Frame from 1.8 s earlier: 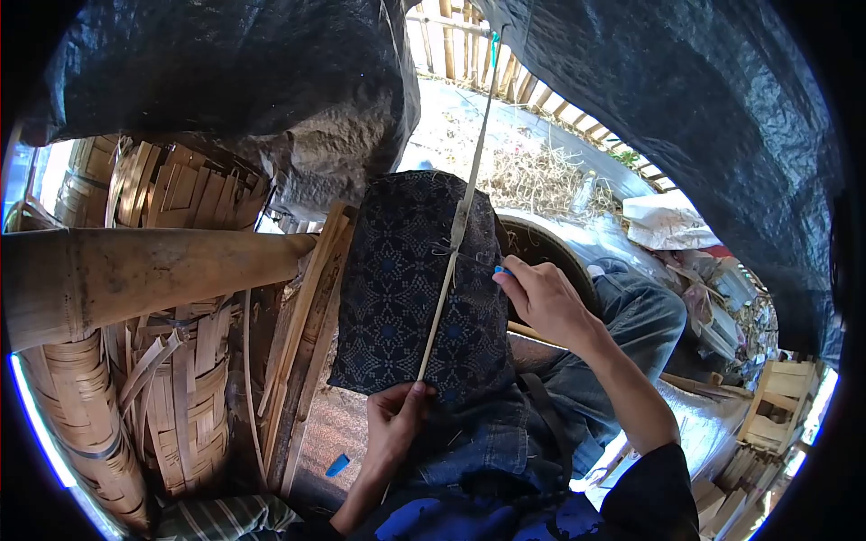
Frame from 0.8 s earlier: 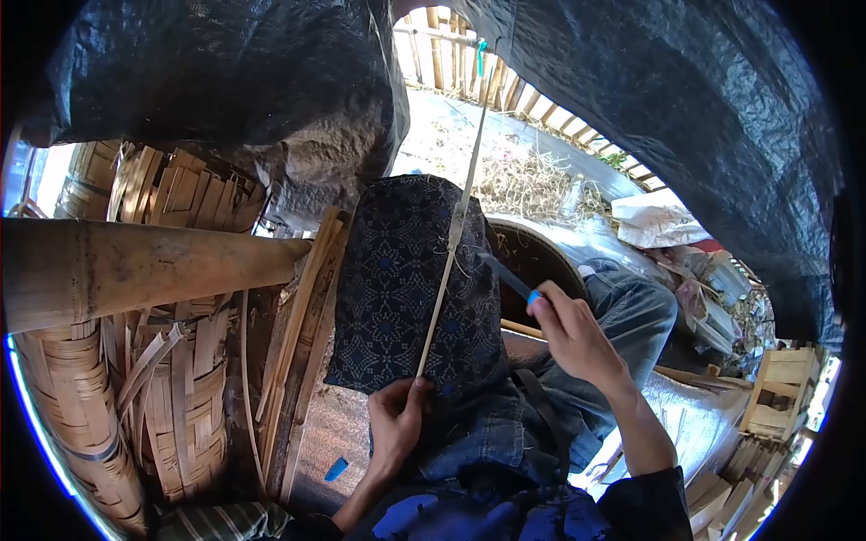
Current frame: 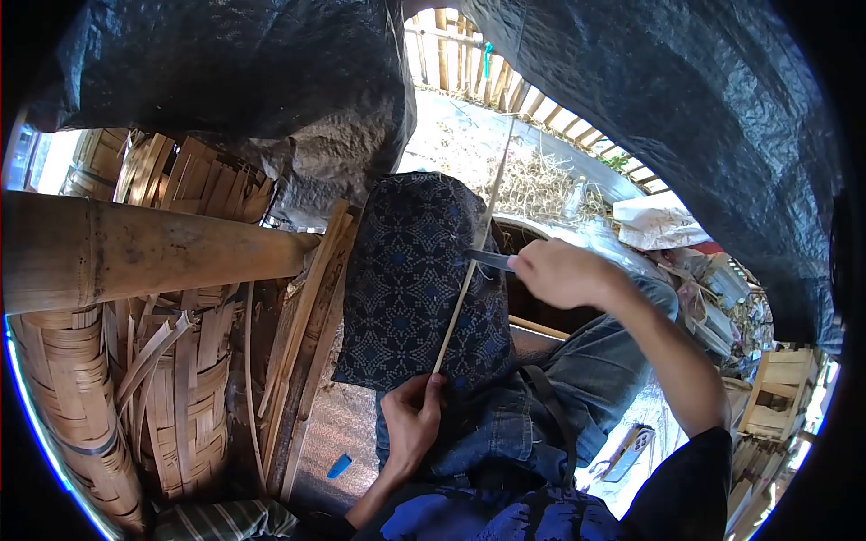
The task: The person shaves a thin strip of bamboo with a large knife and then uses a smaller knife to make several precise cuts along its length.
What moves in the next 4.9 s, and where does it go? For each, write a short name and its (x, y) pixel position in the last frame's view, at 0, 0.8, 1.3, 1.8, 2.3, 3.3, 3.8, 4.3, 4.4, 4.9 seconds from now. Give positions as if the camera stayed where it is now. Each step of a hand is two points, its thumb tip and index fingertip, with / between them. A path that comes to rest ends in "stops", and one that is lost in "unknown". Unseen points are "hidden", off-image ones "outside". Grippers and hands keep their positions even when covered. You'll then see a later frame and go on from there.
thin bamboo strip: (483, 230) (430, 219) (418, 226) (420, 227) (421, 224) (413, 212) (428, 225) (424, 229) (419, 229) (435, 231)
small knife with blue handle: (510, 264) (490, 259) (447, 249) (453, 280) (457, 255) (459, 251) (469, 254) (469, 252) (459, 253) (476, 310)
left hand: (434, 376)/(442, 381) (395, 377)/(408, 380) (388, 375)/(405, 379) (392, 373)/(408, 380) (392, 374)/(408, 381) (384, 371)/(403, 385) (394, 379)/(406, 395) (394, 378)/(404, 394) (395, 377)/(405, 395) (401, 379)/(412, 396)
right hand: (516, 259)/(535, 281) (493, 265)/(506, 261) (450, 256)/(465, 254) (454, 276)/(472, 287) (460, 262)/(477, 259) (460, 258)/(474, 274) (471, 265)/(484, 257) (468, 259)/(484, 251) (460, 258)/(478, 250) (477, 302)/(502, 322)

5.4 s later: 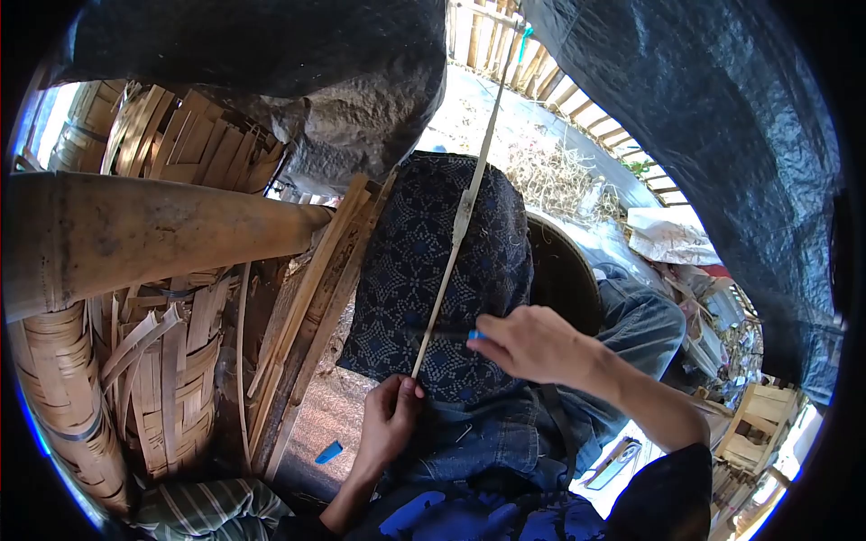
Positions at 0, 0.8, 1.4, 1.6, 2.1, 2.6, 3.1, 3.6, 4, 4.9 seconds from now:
thin bamboo strip: (463, 216) (468, 215) (482, 222) (495, 228) (509, 237) (504, 230) (503, 235) (501, 234) (477, 288) (446, 293)
small knife with blue handle: (474, 335) (580, 259) (502, 321) (497, 340) (524, 278) (543, 281) (538, 287) (548, 229) (572, 220) (522, 284)
left hand: (412, 380)/(419, 397) (412, 378)/(421, 393) (419, 383)/(426, 395) (427, 386)/(427, 390) (431, 394)/(427, 397) (430, 390)/(427, 398) (430, 389)/(426, 397) (425, 391)/(423, 395) (386, 429)/(389, 435) (433, 325)/(436, 326)
right hand: (481, 334)/(502, 330) (563, 278)/(570, 285) (498, 327)/(514, 322) (500, 346)/(518, 339) (526, 292)/(544, 288) (537, 295)/(549, 298) (522, 311)/(545, 308) (544, 248)/(558, 247) (551, 222)/(550, 233) (526, 285)/(534, 287)

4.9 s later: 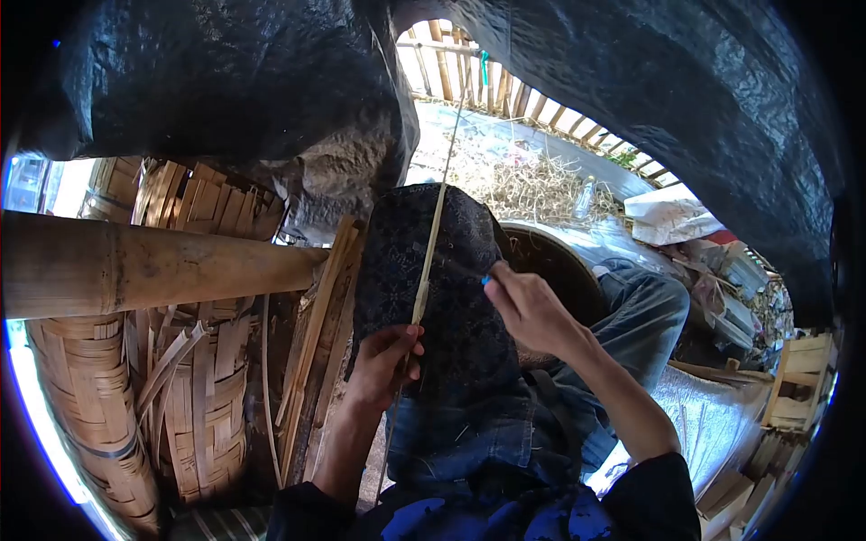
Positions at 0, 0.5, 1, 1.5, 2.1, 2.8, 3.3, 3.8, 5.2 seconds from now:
thin bamboo strip: (421, 300) (433, 306) (436, 324) (438, 327) (441, 329) (436, 333) (434, 337) (439, 337) (436, 331)
small knife with blue handle: (484, 280) (479, 305) (477, 323) (473, 257) (518, 262) (479, 327) (475, 332) (471, 331) (454, 283)
left hand: (411, 328)/(419, 331) (419, 325)/(434, 332) (432, 341)/(440, 340) (432, 341)/(442, 345) (444, 345)/(438, 347) (441, 345)/(422, 365) (441, 346)/(419, 379) (446, 349)/(429, 378) (438, 346)/(428, 370)
right hand: (486, 280)/(499, 282) (480, 311)/(494, 310) (474, 331)/(495, 325) (471, 260)/(489, 266) (520, 262)/(521, 281) (471, 336)/(498, 337) (467, 339)/(496, 343) (464, 339)/(491, 341) (449, 289)/(474, 296)

